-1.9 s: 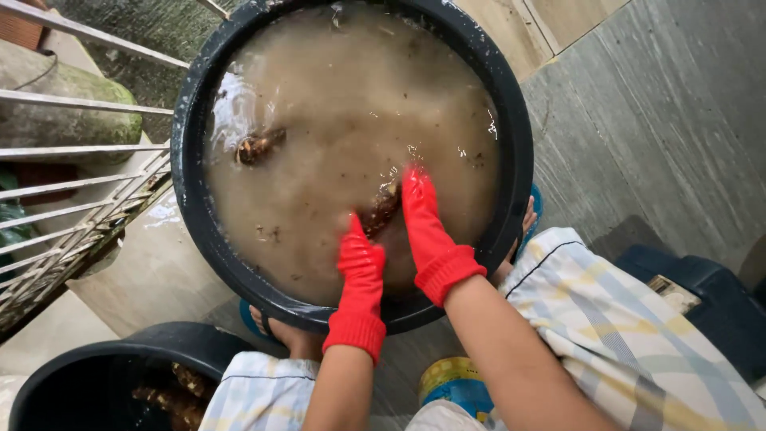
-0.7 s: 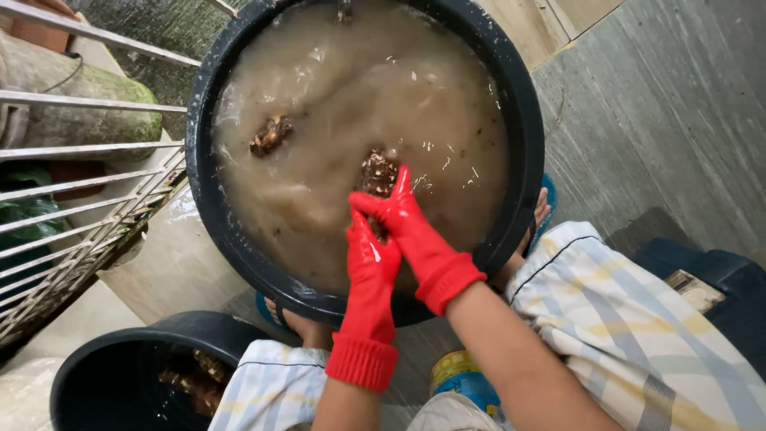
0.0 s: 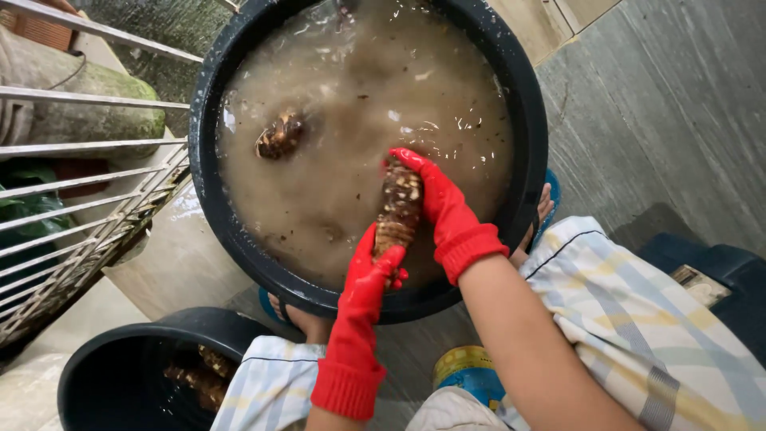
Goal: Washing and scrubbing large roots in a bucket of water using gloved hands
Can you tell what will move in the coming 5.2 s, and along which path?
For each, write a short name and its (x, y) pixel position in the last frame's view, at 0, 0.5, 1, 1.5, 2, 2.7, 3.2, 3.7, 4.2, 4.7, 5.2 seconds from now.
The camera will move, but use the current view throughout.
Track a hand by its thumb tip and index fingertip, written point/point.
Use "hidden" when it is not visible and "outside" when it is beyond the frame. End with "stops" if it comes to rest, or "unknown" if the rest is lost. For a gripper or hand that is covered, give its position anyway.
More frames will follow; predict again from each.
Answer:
short thick brown root: (397, 213) (384, 217) (381, 218) (380, 210) (363, 170) (161, 265) (194, 395) (210, 386) stops
long straight brown root: hidden hidden hidden hidden hidden hidden hidden (411, 183) (399, 162) (338, 210) (336, 191)
left hand: (402, 249)/(380, 228) (387, 212)/(379, 226) (407, 233)/(375, 219) (386, 264)/(345, 224) (373, 213)/(339, 196) (150, 326)/(98, 298) (177, 422)/outside (137, 340)/(114, 321) (388, 201)/(373, 172) (361, 240)/(333, 222) (379, 196)/(363, 185)
right hand: (384, 147)/(386, 160) (390, 188)/(379, 212) (372, 197)/(368, 188) (392, 140)/(382, 151) (359, 159)/(341, 168) (386, 225)/(405, 201) (424, 238)/(407, 208) (397, 202)/(424, 183) (407, 201)/(430, 176) (369, 271)/(380, 233) (375, 244)/(375, 216)

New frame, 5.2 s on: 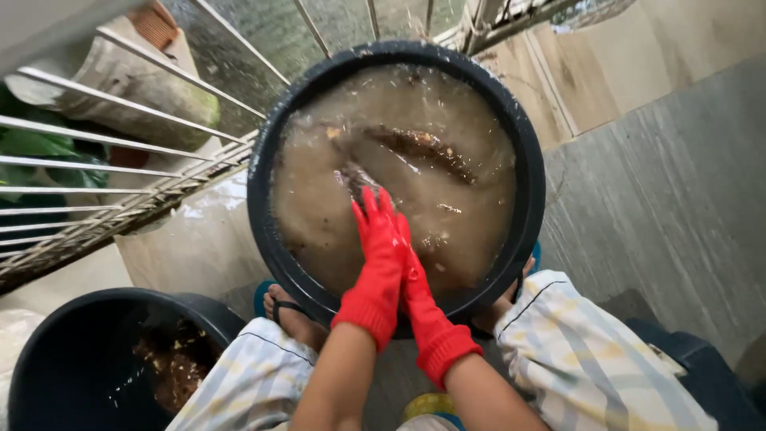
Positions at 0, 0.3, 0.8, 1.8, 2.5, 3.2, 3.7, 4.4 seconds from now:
long straight brown root: (369, 204) (391, 228) (390, 218) (401, 253) (403, 245) (405, 237) (390, 258) (370, 248)
left hand: (401, 219)/(390, 207) (374, 173)/(347, 161) (400, 218)/(370, 202) (376, 196)/(382, 211) (399, 236)/(384, 222) (419, 205)/(409, 221) (392, 212)/(379, 205) (336, 184)/(378, 198)
right hand: (394, 252)/(397, 230) (408, 243)/(393, 258) (385, 251)/(399, 233) (401, 235)/(389, 253) (367, 272)/(377, 255) (386, 243)/(382, 261) (364, 283)/(388, 250) (376, 309)/(379, 272)

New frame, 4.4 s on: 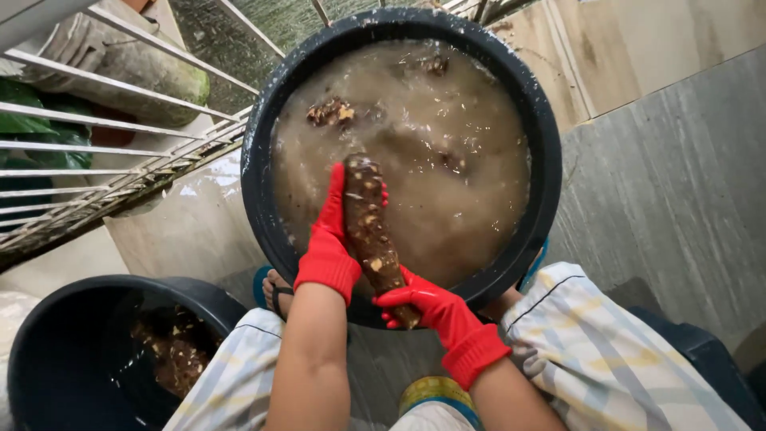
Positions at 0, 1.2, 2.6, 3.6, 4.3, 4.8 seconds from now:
long straight brown root: (372, 237) (369, 206) (382, 206) (388, 216) stops
left hand: (335, 168)/(380, 183) (347, 146)/(347, 147) (358, 170)/(339, 173) (390, 185)/(357, 192) (408, 182)/(386, 187) (393, 193)/(368, 196)
right hand: (378, 302)/(381, 262) (375, 269)/(395, 235) (390, 253)/(415, 226) (386, 232)/(390, 229) (393, 234)/(396, 222) (388, 234)/(402, 233)

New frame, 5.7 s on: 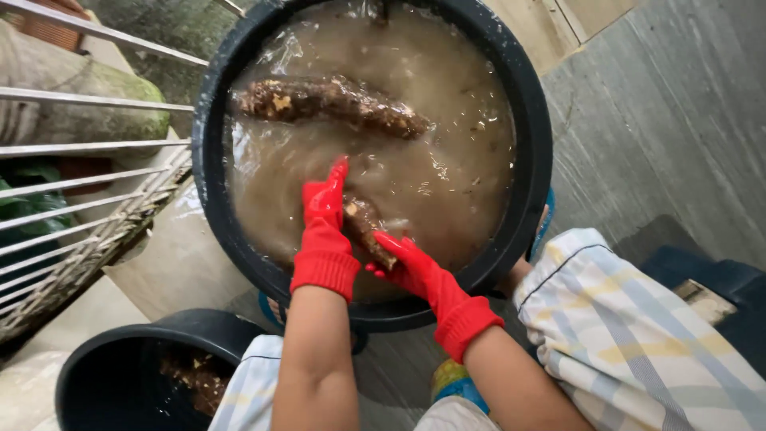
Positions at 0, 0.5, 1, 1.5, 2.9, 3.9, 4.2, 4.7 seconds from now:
long straight brown root: (360, 220) (366, 216) (352, 195) (351, 183) (350, 191) (353, 217) (377, 253) (349, 252)
left hand: (344, 159)/(335, 182) (353, 164)/(342, 164) (355, 145)/(311, 145) (373, 169)/(319, 164) (385, 216)/(385, 229) (381, 261)/(354, 248) (395, 322)/(378, 291) (291, 362)/(303, 283)
right hand: (373, 241)/(377, 235) (370, 258)/(384, 247) (373, 263)/(387, 237) (373, 255)/(390, 210) (394, 227)/(386, 214) (363, 241)/(377, 228) (371, 209)/(362, 210) (387, 166)/(383, 171)

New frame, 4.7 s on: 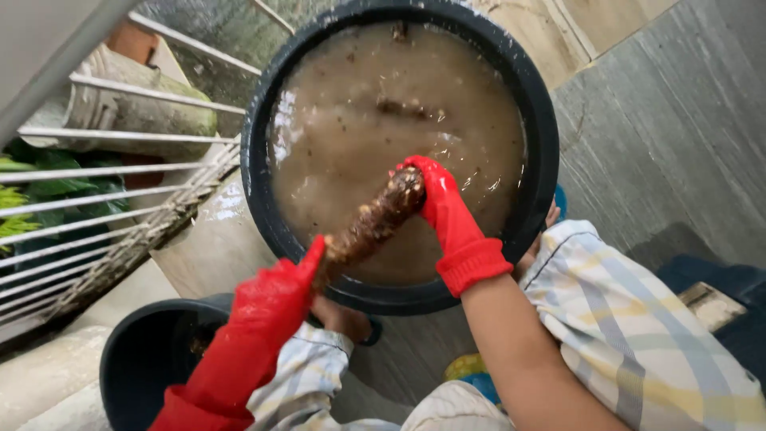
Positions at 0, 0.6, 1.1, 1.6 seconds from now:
long straight brown root: (369, 227) (347, 239) (394, 214) (402, 217)
left hand: (313, 313)/(328, 247) (296, 297)/(294, 248) (366, 251)/(361, 241) (397, 239)/(376, 213)
right hand: (405, 157)/(403, 162) (414, 163)/(404, 159) (430, 144)/(421, 156) (416, 168)/(423, 197)

